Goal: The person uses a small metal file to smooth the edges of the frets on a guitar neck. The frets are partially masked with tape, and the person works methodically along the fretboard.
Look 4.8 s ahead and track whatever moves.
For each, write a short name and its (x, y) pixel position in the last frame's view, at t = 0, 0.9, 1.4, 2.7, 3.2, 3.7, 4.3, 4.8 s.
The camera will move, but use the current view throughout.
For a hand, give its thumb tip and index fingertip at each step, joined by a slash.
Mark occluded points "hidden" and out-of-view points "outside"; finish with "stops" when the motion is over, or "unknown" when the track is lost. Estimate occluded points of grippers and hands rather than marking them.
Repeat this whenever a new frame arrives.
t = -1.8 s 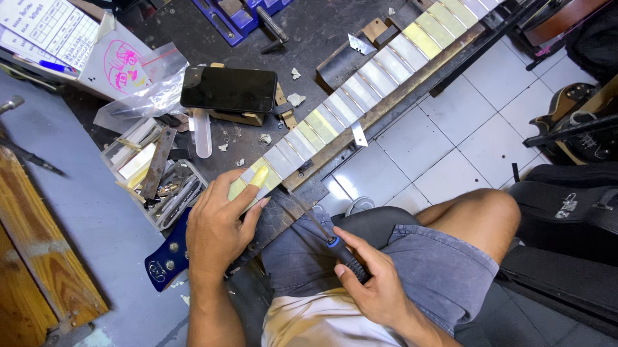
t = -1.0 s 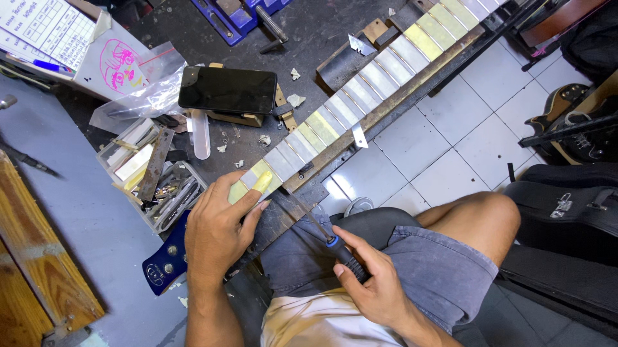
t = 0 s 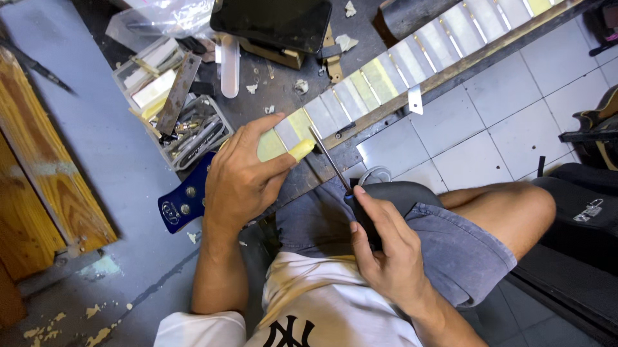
small metal file with black and blue handle: (345, 185) (331, 162) (347, 193) (327, 154) (338, 174) (348, 191) (333, 178) (336, 170)
left hand: (291, 158)/(291, 160) (284, 161)/(299, 147) (279, 160)/(306, 144) (277, 159)/(302, 147) (277, 159)/(308, 142) (280, 158)/(307, 147) (278, 157)/(300, 153) (277, 162)/(304, 151)
right hand: (355, 223)/(358, 191) (348, 213)/(341, 172) (359, 232)/(356, 201) (338, 198)/(335, 160) (351, 220)/(349, 179) (364, 234)/(359, 201) (349, 220)/(342, 187) (350, 211)/(347, 177)

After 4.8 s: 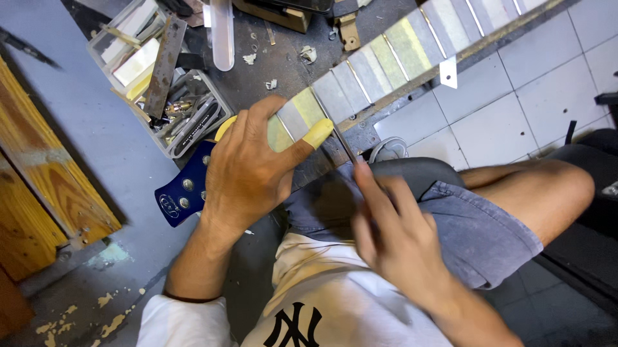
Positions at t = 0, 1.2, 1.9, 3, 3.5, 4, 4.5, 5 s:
small metal file with black and blue handle: (351, 157) (340, 139) (355, 167) (366, 182) (366, 182) (355, 155) (343, 145) (365, 185)
left hand: (283, 147)/(313, 135) (277, 145)/(312, 127) (282, 145)/(312, 130) (285, 148)/(305, 137) (279, 156)/(309, 131) (282, 148)/(312, 129) (274, 149)/(318, 121) (295, 142)/(317, 122)
right hand: (366, 203)/(364, 166) (355, 193)/(351, 148) (372, 219)/(368, 178) (382, 229)/(381, 192) (385, 223)/(378, 195) (374, 201)/(368, 156) (364, 201)/(358, 150) (390, 228)/(385, 182)

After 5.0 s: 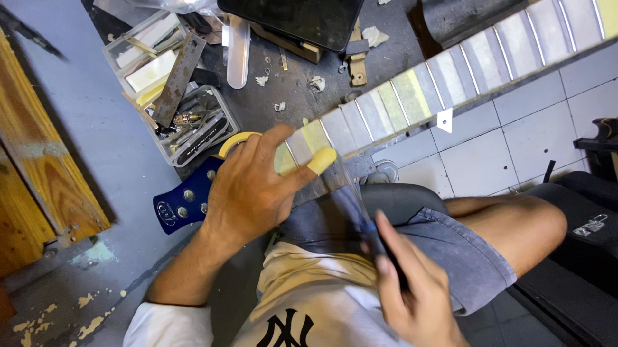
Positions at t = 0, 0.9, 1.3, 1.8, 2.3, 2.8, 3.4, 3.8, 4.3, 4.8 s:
small metal file with black and blue handle: (363, 217) (352, 188) (361, 181) (366, 219) (358, 199) (362, 210) (370, 228) (368, 224) (363, 211) (366, 220)
left hand: (300, 167)/(324, 151) (305, 176)/(304, 157) (296, 173)/(313, 171) (286, 172)/(323, 161) (285, 175)/(318, 162) (284, 176)/(320, 159) (281, 174)/(323, 159) (288, 171)/(317, 161) (288, 174)/(311, 163) (286, 176)/(324, 153)
right hand: (382, 260)/(382, 216) (372, 237)/(372, 192) (379, 228)/(377, 186) (377, 263)/(376, 233) (374, 243)/(372, 207) (374, 253)/(376, 214) (387, 268)/(387, 229) (386, 267)/(380, 231) (381, 256)/(380, 213) (385, 269)/(378, 229)

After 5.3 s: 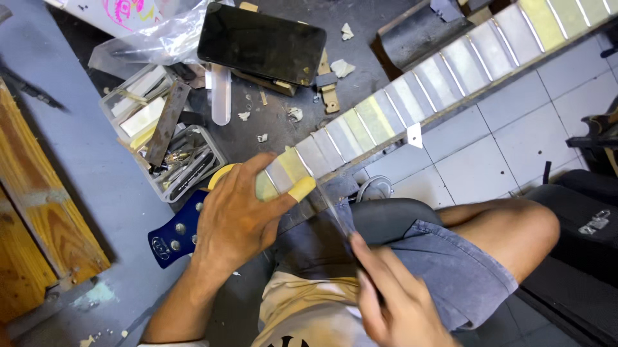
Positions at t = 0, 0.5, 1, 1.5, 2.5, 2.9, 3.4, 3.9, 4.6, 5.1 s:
small metal file with black and blue handle: (344, 231) (335, 215) (333, 206) (321, 194) (346, 238) (344, 266) (347, 240) (350, 245) (322, 183) (325, 202)
left hand: (265, 208)/(297, 191) (270, 198)/(290, 193) (282, 194)/(298, 185) (279, 195)/(294, 190) (268, 202)/(294, 189) (272, 205)/(293, 189) (270, 205)/(297, 187) (270, 206)/(291, 189) (278, 199)/(289, 194) (273, 200)/(296, 190)
right hand: (363, 276)/(356, 238) (354, 264)/(349, 230) (347, 250)/(344, 204) (340, 236)/(336, 194) (365, 284)/(359, 240) (370, 300)/(352, 261) (365, 280)/(361, 241) (371, 285)/(362, 249) (341, 222)/(334, 180) (340, 241)/(332, 201)

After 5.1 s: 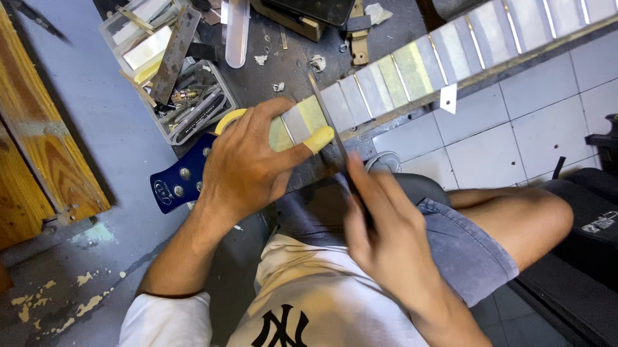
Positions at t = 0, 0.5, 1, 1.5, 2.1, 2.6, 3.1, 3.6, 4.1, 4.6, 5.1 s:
small metal file with black and blue handle: (344, 157) (350, 180) (344, 162) (355, 185) (340, 146) (355, 186) (341, 149) (342, 171) (340, 145) (340, 166) (340, 153)
left hand: (285, 152)/(312, 143) (298, 144)/(302, 145) (281, 151)/(309, 132) (288, 151)/(317, 129) (296, 146)/(298, 143) (292, 148)/(305, 139) (289, 147)/(307, 134) (300, 144)/(306, 139) (295, 141)/(306, 136) (292, 148)/(301, 144) (288, 145)/(314, 129)
right hand: (355, 201)/(352, 157) (360, 227)/(357, 186) (357, 228)/(353, 177) (360, 238)/(361, 198) (347, 200)/(351, 151) (367, 229)/(365, 197) (349, 204)/(347, 161) (358, 220)/(350, 182) (347, 199)/(346, 154) (353, 216)/(347, 177) (345, 210)/(346, 163)

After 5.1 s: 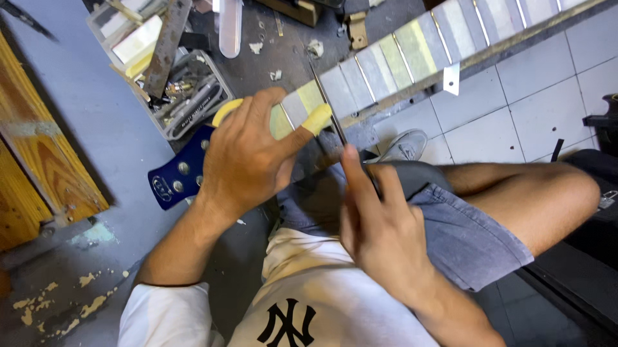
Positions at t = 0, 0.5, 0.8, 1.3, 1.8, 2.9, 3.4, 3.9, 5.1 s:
small metal file with black and blue handle: (343, 141) (340, 147) (356, 167) (362, 182) (345, 142) (365, 177) (357, 147) (342, 128) (369, 194)
left hand: (289, 134)/(316, 116) (293, 136)/(308, 124) (289, 132)/(312, 122) (285, 137)/(324, 123) (283, 134)/(323, 121) (286, 128)/(318, 125) (286, 130)/(314, 132) (288, 127)/(318, 123) (287, 134)/(314, 130)
right hand: (349, 198)/(350, 150) (348, 201)/(349, 157) (369, 213)/(364, 179) (372, 221)/(367, 195) (355, 189)/(353, 151) (379, 220)/(379, 184) (373, 191)/(372, 148) (352, 175)/(353, 132) (386, 233)/(386, 197)

